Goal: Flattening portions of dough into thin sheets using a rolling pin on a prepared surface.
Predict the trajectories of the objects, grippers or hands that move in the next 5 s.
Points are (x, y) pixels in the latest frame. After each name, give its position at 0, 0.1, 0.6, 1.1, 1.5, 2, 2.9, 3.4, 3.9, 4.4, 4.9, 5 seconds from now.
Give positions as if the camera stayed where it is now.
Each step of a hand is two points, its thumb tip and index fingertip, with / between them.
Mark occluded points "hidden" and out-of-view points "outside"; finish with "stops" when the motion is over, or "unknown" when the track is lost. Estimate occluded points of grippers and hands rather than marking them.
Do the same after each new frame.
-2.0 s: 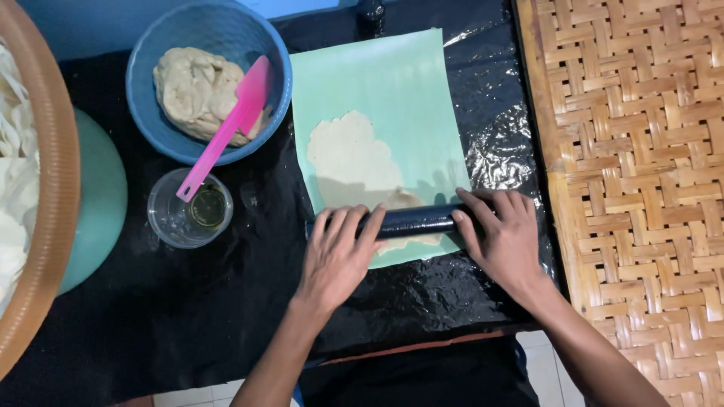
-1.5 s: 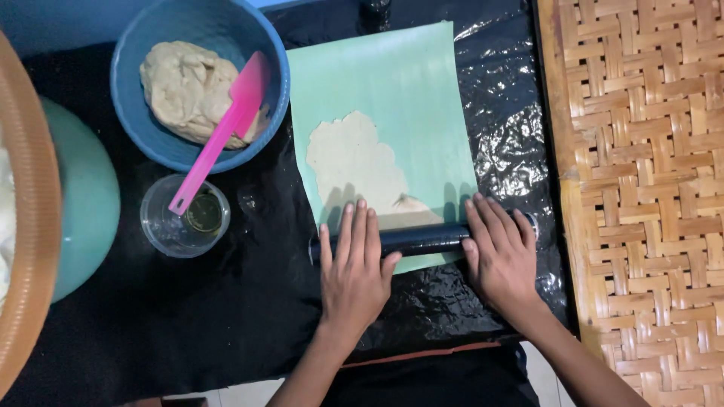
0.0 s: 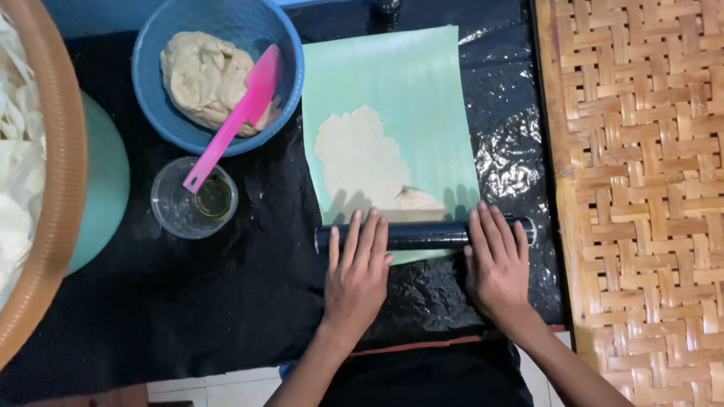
black rolling pin: (425, 235) (423, 229) (420, 226) (426, 204) (421, 176) (412, 203) (419, 212) (420, 217) (421, 199) (420, 164) (413, 142) (413, 141)
mint green plastic sheet: (391, 147) (391, 147) (391, 147) (391, 147) (391, 147) (382, 186) (389, 169) stops
flattened dough sheet: (369, 181) (367, 183) (365, 183) (371, 188) (382, 198) (372, 219) (375, 202) (376, 207) (376, 209) (385, 209) stops
left hand: (389, 259)/(384, 221) (396, 239)/(378, 201) (391, 245)/(378, 214) (399, 199)/(379, 161) (396, 136)/(378, 92) (384, 229)/(383, 191) (394, 205)/(368, 165) (407, 234)/(374, 176) (390, 200)/(368, 163) (393, 120)/(355, 72) (393, 163)/(384, 129) (388, 162)/(386, 125)
right hand: (468, 245)/(473, 212) (465, 231)/(472, 194) (453, 228)/(470, 188) (447, 199)/(458, 162) (439, 132)/(450, 96) (426, 160)/(438, 125) (449, 195)/(460, 158) (444, 209)/(467, 165) (435, 200)/(446, 161) (435, 119)/(440, 83) (449, 53)/(464, 31) (459, 48)/(462, 32)

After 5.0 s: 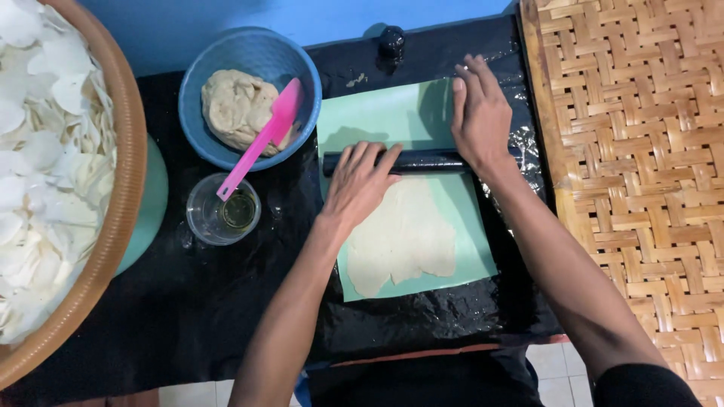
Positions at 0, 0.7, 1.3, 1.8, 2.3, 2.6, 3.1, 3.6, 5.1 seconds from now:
black rolling pin: (421, 162) (424, 199) (422, 207) (422, 163) (414, 151) (407, 156) stops
pink spatula: (264, 138) (264, 138) (264, 138) (264, 138) (264, 138) (259, 133) (246, 139) hidden (246, 149)
mint green plastic sheet: (403, 189) (402, 188) (402, 188) (402, 188) (398, 195) (393, 204) stops
left hand: (399, 180)/(396, 147) (402, 198)/(384, 162) (403, 221)/(380, 182) (399, 113)/(366, 74) (297, 137)/(266, 112) (243, 159)/(235, 137) (231, 155)/(224, 148) (300, 124)/(284, 143) (245, 143)/(244, 144)
right hand: (460, 80)/(462, 67) (442, 186)/(445, 151) (439, 224)/(447, 189) (434, 126)/(436, 87) (420, 97)/(425, 78) (398, 91)/(397, 73) (314, 112)/(322, 79) (316, 115)/(327, 80) (312, 118)/(323, 81)

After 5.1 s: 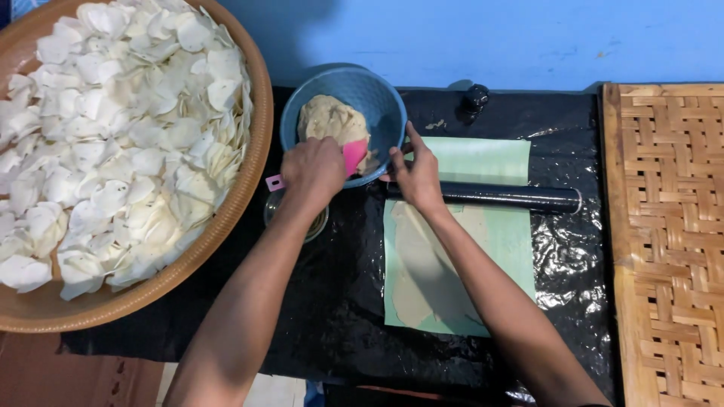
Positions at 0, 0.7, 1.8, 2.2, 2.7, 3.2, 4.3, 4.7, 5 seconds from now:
black rolling pin: (484, 194) (484, 194) (484, 194) (484, 194) (484, 194) (484, 194) (481, 193) (478, 225) (496, 241)
pink spatula: (328, 164) (333, 164) (330, 143) (327, 131) (333, 135) (355, 167) (365, 162) stops
mint green plastic sheet: (460, 234) (460, 234) (460, 234) (460, 234) (460, 234) (460, 234) (454, 215) stops
small piece of dough: hidden hidden (363, 163) (361, 170) (370, 151) (512, 266) (498, 269) stops
left hand: (332, 159)/(329, 159) (335, 159)/(332, 162) (322, 151)/(323, 132) (324, 157)/(319, 134) (327, 166)/(321, 142) (378, 172)/(375, 152) (428, 245)/(417, 213) (422, 267)/(416, 233) (446, 273)/(442, 237)
right hand: (392, 150)/(409, 121) (396, 150)/(413, 122) (397, 150)/(390, 134) (357, 177)/(373, 156) (372, 148)/(378, 139) (527, 258)/(511, 243) (516, 314)/(522, 287) (495, 288)/(513, 250) (491, 294)/(510, 256)

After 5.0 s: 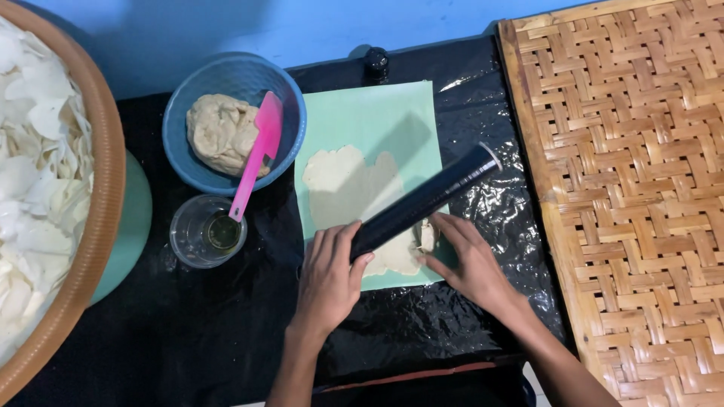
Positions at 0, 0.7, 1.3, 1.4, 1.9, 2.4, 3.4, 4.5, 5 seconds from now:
black rolling pin: (407, 210) (421, 233) (419, 201) (418, 199) (418, 234) (427, 261) (424, 251) (426, 241) (427, 267)
flattened dough sheet: (361, 213) (374, 204) (379, 212) (378, 211) (371, 203) (367, 208) stops
small piece of dough: (425, 235) (434, 235) (439, 230) (439, 230) (429, 224) (429, 227) (431, 237) (434, 231) (429, 245)
left hand: (370, 254)/(356, 218) (396, 253)/(401, 219) (412, 217)/(393, 187) (405, 220)/(399, 181) (410, 255)/(410, 219) (403, 304)/(416, 266) (418, 268)/(400, 231) (419, 219)/(403, 188) (422, 283)/(410, 247)
right hand: (425, 258)/(434, 215) (470, 226)/(471, 192) (459, 150)/(467, 126) (460, 144)/(466, 128) (468, 211)/(470, 183) (480, 275)/(484, 241) (472, 247)/(466, 217) (468, 209)/(468, 180) (470, 271)/(482, 233)

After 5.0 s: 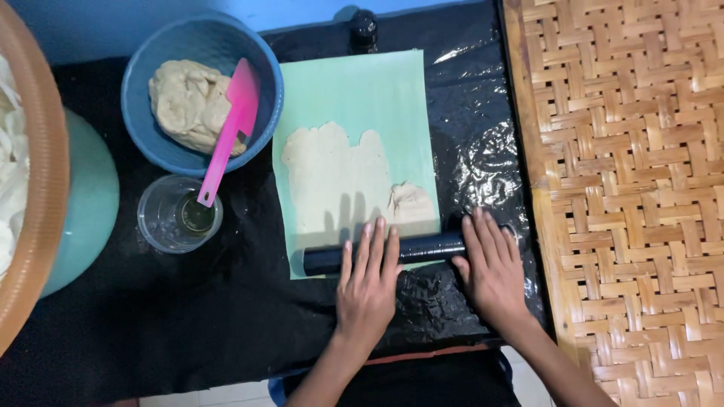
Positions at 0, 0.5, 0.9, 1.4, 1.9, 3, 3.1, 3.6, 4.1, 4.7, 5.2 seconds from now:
black rolling pin: (409, 250) (393, 222) (403, 260) (405, 240) (406, 228) (407, 244) (409, 252) (406, 268) (402, 241) (406, 240) (398, 213)
flattened dough sheet: (340, 193) (336, 216) (336, 216) (344, 205) (349, 207) (348, 207) (348, 209) (345, 220) (342, 215) (346, 221) (357, 220)
small piece of dough: (411, 213) (411, 213) (411, 213) (415, 230) (419, 227) (416, 219) (416, 221) (411, 231) (411, 230) (417, 235) (418, 234)
left hand: (403, 267)/(391, 229) (379, 254)/(364, 216) (387, 281)/(384, 248) (397, 253)/(381, 217) (400, 204)/(369, 161) (402, 257)/(377, 218) (396, 271)/(380, 234) (392, 306)/(381, 270) (401, 245)/(373, 207) (386, 264)/(389, 231) (397, 191)/(372, 152)
right hand: (454, 255)/(469, 216) (455, 262)/(462, 247) (447, 275)/(448, 267) (447, 241)/(450, 203) (448, 194)/(450, 158) (453, 240)/(466, 198) (454, 257)/(467, 216) (460, 289)/(462, 253) (445, 231)/(456, 191) (454, 242)/(456, 210) (433, 175)/(431, 138)

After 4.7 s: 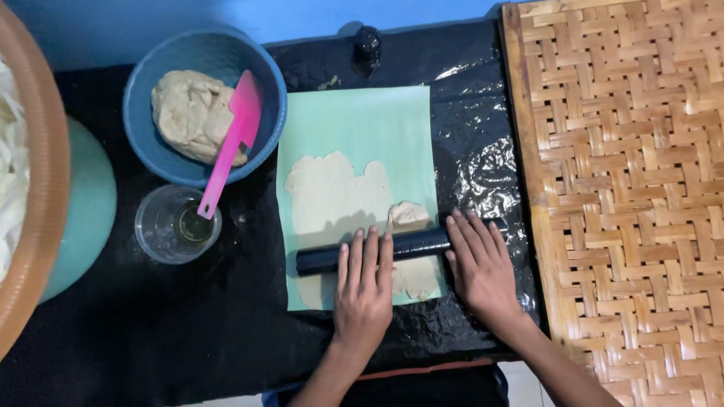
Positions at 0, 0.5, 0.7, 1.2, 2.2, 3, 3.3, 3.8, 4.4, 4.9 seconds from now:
black rolling pin: (402, 246) (395, 220) (390, 218) (386, 249) (401, 240) (400, 247) (397, 232) (401, 249) (400, 226) (395, 233)
mint green plastic sheet: (359, 196) (359, 196) (359, 196) (357, 216) (364, 220) stops
flattened dough sheet: (343, 226) (354, 226) (352, 226) (351, 246) (360, 259) (358, 254) (360, 253) (362, 246) (365, 257) (361, 249)
small piece of dough: (413, 242) (414, 241) (410, 244) (408, 263) (418, 274) (414, 266) (415, 262) (414, 256) (418, 264) (411, 253)
left hand: (381, 269)/(386, 237) (395, 198)/(370, 158) (391, 190)/(355, 149) (375, 262)/(372, 230) (395, 253)/(372, 209) (398, 255)/(375, 219) (392, 206)/(368, 165) (384, 272)/(380, 246) (392, 207)/(368, 171) (398, 236)/(369, 191)
right hand: (449, 250)/(452, 218) (430, 183)/(429, 146) (425, 170)/(430, 132) (402, 139)/(391, 95) (455, 232)/(454, 196) (454, 240)/(460, 203) (445, 195)/(451, 161) (442, 258)/(460, 217) (435, 197)/(436, 161) (429, 215)/(446, 174)

